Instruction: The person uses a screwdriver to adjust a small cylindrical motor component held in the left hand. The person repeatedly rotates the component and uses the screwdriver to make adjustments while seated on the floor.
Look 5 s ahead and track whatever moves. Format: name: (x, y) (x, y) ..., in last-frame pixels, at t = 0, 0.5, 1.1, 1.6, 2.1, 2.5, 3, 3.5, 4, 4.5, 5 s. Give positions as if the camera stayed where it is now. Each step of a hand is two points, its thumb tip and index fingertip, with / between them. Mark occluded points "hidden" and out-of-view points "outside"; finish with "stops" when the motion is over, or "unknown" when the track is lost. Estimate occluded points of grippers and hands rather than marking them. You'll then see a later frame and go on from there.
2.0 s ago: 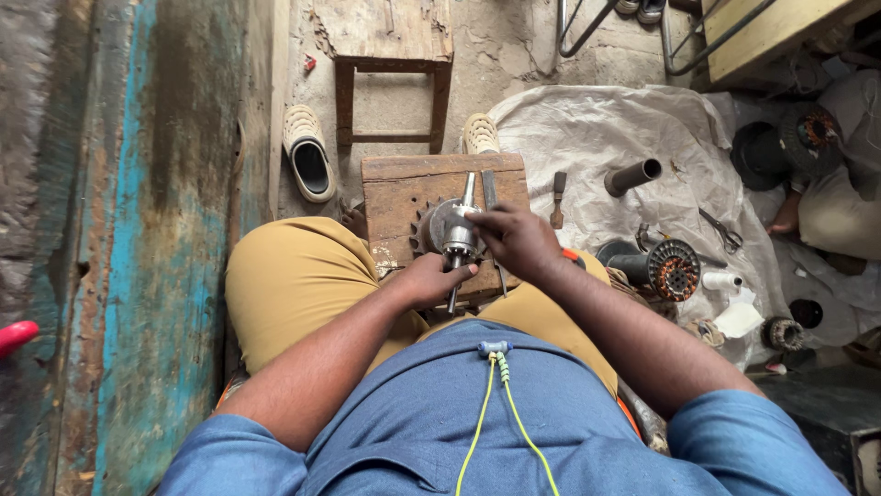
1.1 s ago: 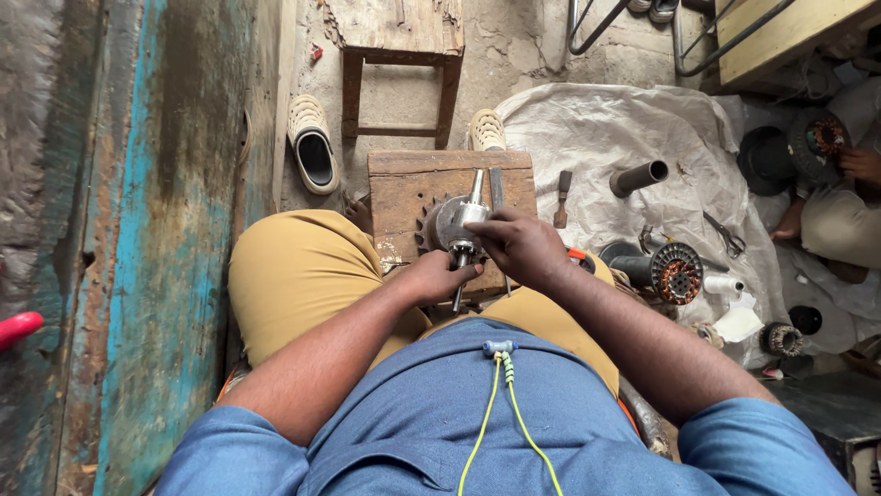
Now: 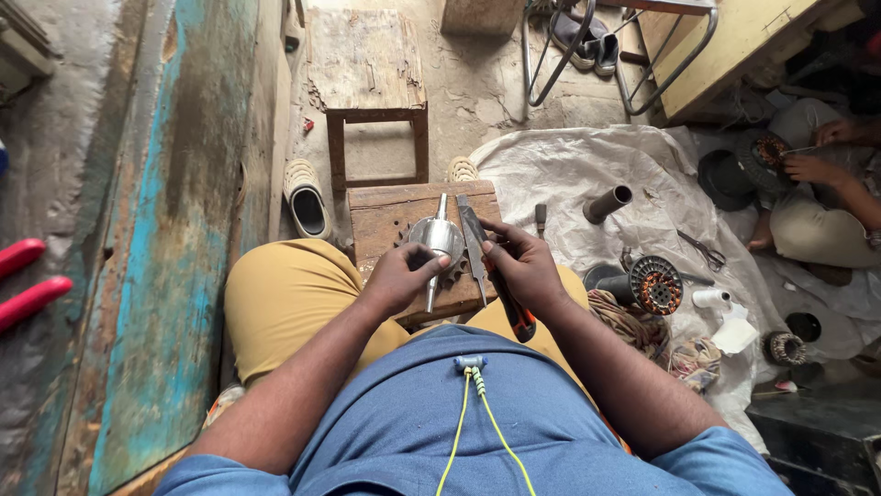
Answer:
orange and black utility knife: (501, 280) (494, 306) (502, 318) (517, 323) (539, 308) (535, 305) (552, 306) (553, 349) (571, 328) (524, 299) (496, 271)
left hand: (447, 263)/(437, 267) (462, 267)/(464, 270) (460, 268)/(458, 270) (429, 232)/(428, 241) (377, 199)/(377, 190) (381, 195)/(385, 189) (409, 230)/(391, 189) (419, 249)/(413, 243) (437, 274)/(438, 296) (455, 269)/(452, 288) (448, 272)/(448, 285)
right hand: (487, 246)/(480, 223) (470, 269)/(465, 241) (466, 281)/(464, 254) (489, 289)/(482, 262) (533, 266)/(528, 243) (527, 263)/(521, 243) (558, 263)/(547, 248) (550, 328)/(540, 296) (589, 298)/(580, 285) (515, 281)/(515, 242) (481, 266)/(475, 233)

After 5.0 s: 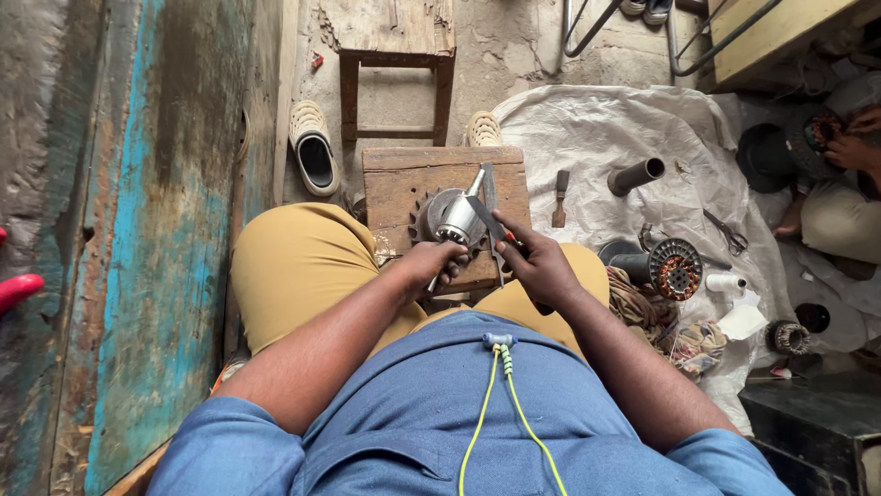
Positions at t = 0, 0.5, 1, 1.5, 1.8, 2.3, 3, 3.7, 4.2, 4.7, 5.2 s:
orange and black utility knife: (515, 256) (505, 250) (504, 257) (501, 250) (505, 238) (504, 236) (505, 234) (509, 245) (508, 249) (510, 248) (513, 237)
left hand: (461, 250)/(460, 264) (461, 256)/(455, 275) (461, 257)/(457, 277) (462, 257)/(459, 277) (463, 260)/(459, 276) (463, 259)/(460, 275) (460, 260)/(461, 272) (463, 265)/(453, 281) (466, 264)/(452, 287) stops
right hand: (499, 250)/(496, 213) (487, 245)/(481, 212) (484, 249)/(473, 216) (477, 244)/(464, 214) (488, 235)/(478, 206) (489, 236)/(481, 203) (486, 236)/(478, 205) (485, 244)/(476, 212) (488, 240)/(478, 209) (486, 242)/(471, 215) (496, 230)/(487, 197)

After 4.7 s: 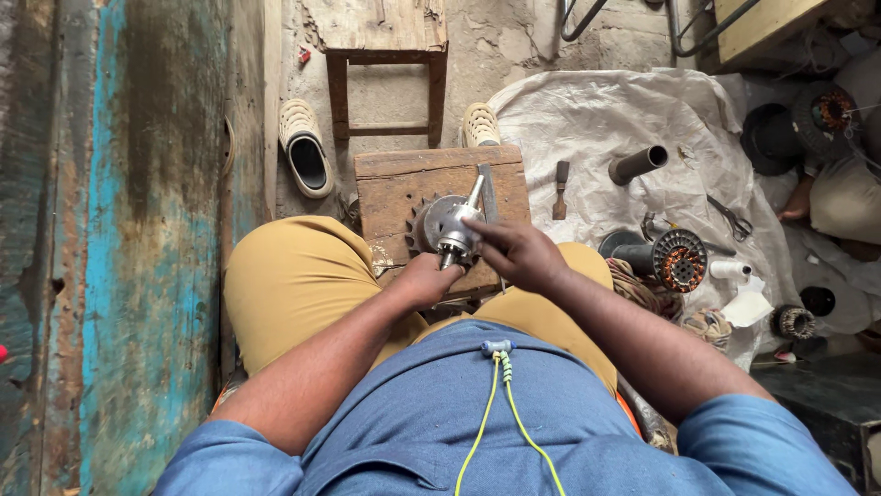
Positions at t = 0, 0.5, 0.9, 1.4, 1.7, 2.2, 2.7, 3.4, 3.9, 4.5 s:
right hand: (480, 245)/(464, 217) (489, 231)/(479, 197) (483, 234)/(475, 200) (483, 241)/(474, 209) (470, 249)/(458, 219) (477, 244)/(468, 214) (482, 240)/(474, 211) (504, 235)/(503, 202) (497, 242)/(495, 210) (486, 242)/(479, 215)

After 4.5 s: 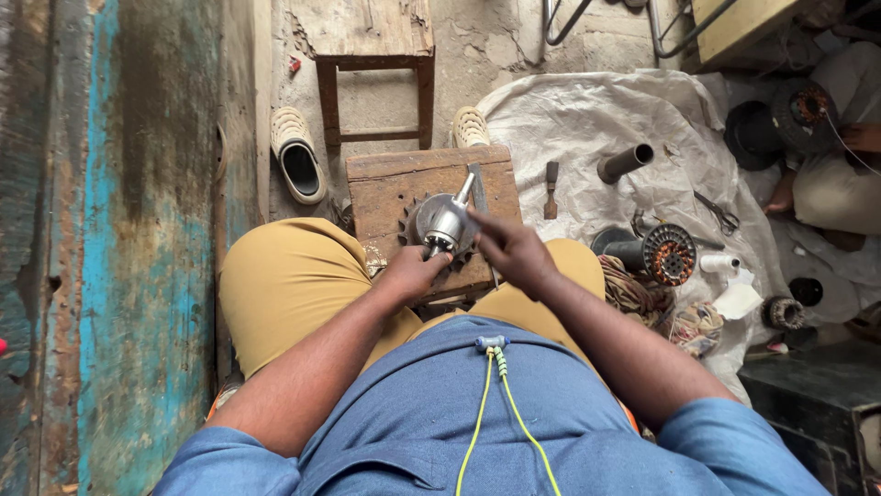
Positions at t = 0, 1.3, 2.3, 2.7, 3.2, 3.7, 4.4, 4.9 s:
right hand: (479, 243)/(471, 216) (469, 236)/(463, 205) (464, 255)/(451, 224) (472, 245)/(462, 214) (488, 244)/(489, 208) (498, 248)/(497, 227) (483, 261)/(472, 239) (484, 261)/(470, 240)

